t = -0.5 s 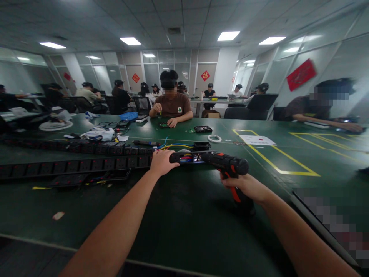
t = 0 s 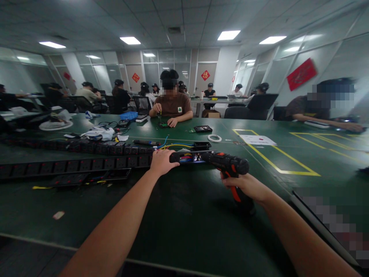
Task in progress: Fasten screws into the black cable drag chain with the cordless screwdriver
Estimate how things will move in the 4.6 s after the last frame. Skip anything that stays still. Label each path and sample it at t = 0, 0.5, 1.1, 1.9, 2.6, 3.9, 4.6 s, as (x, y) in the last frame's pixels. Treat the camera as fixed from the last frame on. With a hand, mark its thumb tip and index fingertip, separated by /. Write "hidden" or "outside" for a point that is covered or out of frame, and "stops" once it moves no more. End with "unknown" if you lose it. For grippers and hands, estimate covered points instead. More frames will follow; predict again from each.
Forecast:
right hand: (224, 182)/(222, 179) (223, 182)/(219, 176) (222, 180)/(219, 172) (223, 179)/(220, 173) (220, 179)/(220, 176) stops

